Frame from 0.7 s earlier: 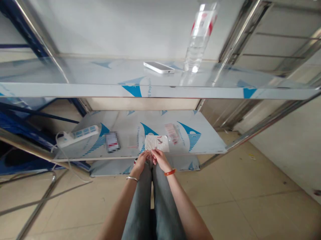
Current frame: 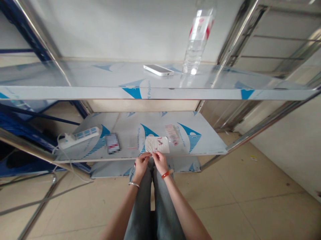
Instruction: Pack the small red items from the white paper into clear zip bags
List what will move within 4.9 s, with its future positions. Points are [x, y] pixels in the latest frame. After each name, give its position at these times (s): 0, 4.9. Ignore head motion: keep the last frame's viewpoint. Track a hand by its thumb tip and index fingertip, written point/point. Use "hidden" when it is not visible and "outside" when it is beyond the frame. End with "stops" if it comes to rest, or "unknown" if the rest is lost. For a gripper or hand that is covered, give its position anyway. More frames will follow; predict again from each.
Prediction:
left hand: [149, 156]/[151, 155] [152, 149]/[153, 149]
right hand: [153, 153]/[155, 159] [156, 145]/[156, 145]

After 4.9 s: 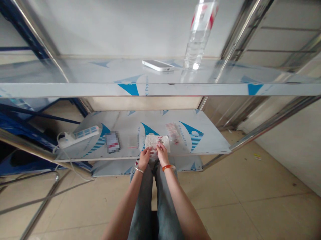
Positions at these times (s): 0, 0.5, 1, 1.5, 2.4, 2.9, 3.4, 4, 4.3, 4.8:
clear zip bag: [153, 153] [153, 152] [152, 155] [148, 154] [149, 151] [152, 141] [150, 141] stops
left hand: [153, 148]/[154, 148] [149, 147]/[150, 150] [149, 147]/[150, 148] [142, 146]/[144, 146] [142, 147]/[139, 145] [150, 148]/[150, 150] [146, 148]/[145, 149] [148, 148]/[148, 149] [148, 149]/[148, 150] [150, 150]/[150, 151]
right hand: [157, 144]/[156, 144] [158, 144]/[157, 146] [155, 147]/[154, 149] [150, 151]/[151, 150] [154, 146]/[153, 147] [157, 145]/[157, 144] [155, 147]/[154, 147] [153, 147]/[153, 147] [152, 148]/[152, 149] [151, 149]/[151, 150]

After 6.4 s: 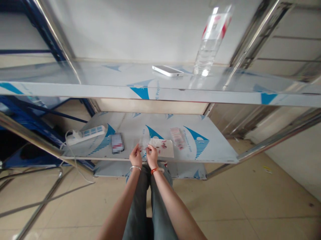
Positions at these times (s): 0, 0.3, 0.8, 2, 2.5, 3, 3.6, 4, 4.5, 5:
clear zip bag: [144, 143] [139, 141] [137, 142] stops
clear zip bag: hidden hidden hidden [181, 141] [158, 151] [158, 157] stops
left hand: [138, 149]/[138, 144] [136, 149]/[132, 145] [137, 153]/[134, 147] [148, 149]/[148, 145] [159, 150]/[160, 149] [162, 157]/[163, 155] [162, 157]/[159, 159] [160, 155]/[159, 158] [161, 155]/[160, 159] [158, 155]/[158, 159]
right hand: [147, 148]/[147, 145] [142, 148]/[142, 143] [140, 148]/[140, 143] [181, 147]/[180, 144] [159, 153]/[157, 157] stops

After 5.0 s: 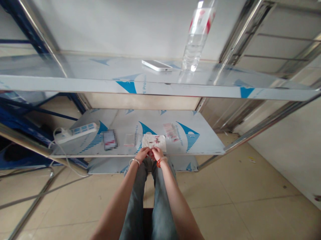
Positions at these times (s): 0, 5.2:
clear zip bag: [151, 153] [163, 146]
left hand: [151, 149]/[150, 153] [144, 149]/[145, 146]
right hand: [152, 148]/[151, 151] [156, 147]/[161, 144]

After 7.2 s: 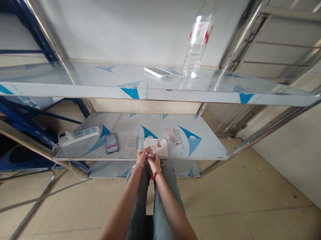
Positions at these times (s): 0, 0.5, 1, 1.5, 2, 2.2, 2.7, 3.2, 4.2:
clear zip bag: [150, 155] [152, 143] [150, 146] [150, 146] [149, 145] [149, 145] [147, 148] [146, 153] [131, 143]
left hand: [150, 148]/[150, 149] [151, 150]/[151, 152] [149, 150]/[148, 152] [151, 151]/[150, 152] [150, 150]/[150, 151] [149, 150]/[150, 151] [147, 150]/[148, 150] [144, 151]/[145, 153] [130, 150]/[127, 142]
right hand: [147, 156]/[149, 154] [155, 148]/[156, 148] unknown

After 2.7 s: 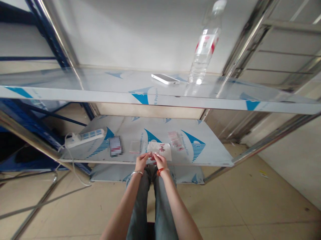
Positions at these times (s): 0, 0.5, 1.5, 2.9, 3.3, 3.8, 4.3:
clear zip bag: [152, 151] [150, 156] [135, 146] stops
clear zip bag: hidden hidden hidden hidden hidden [176, 138] [177, 145]
left hand: [151, 154]/[152, 154] [149, 155]/[149, 156] [134, 153]/[132, 145] [151, 152]/[152, 155] [149, 149]/[149, 148] [144, 147]/[146, 148] [148, 149]/[150, 151]
right hand: [154, 153]/[152, 155] [153, 155]/[154, 155] [140, 151]/[139, 149] unknown

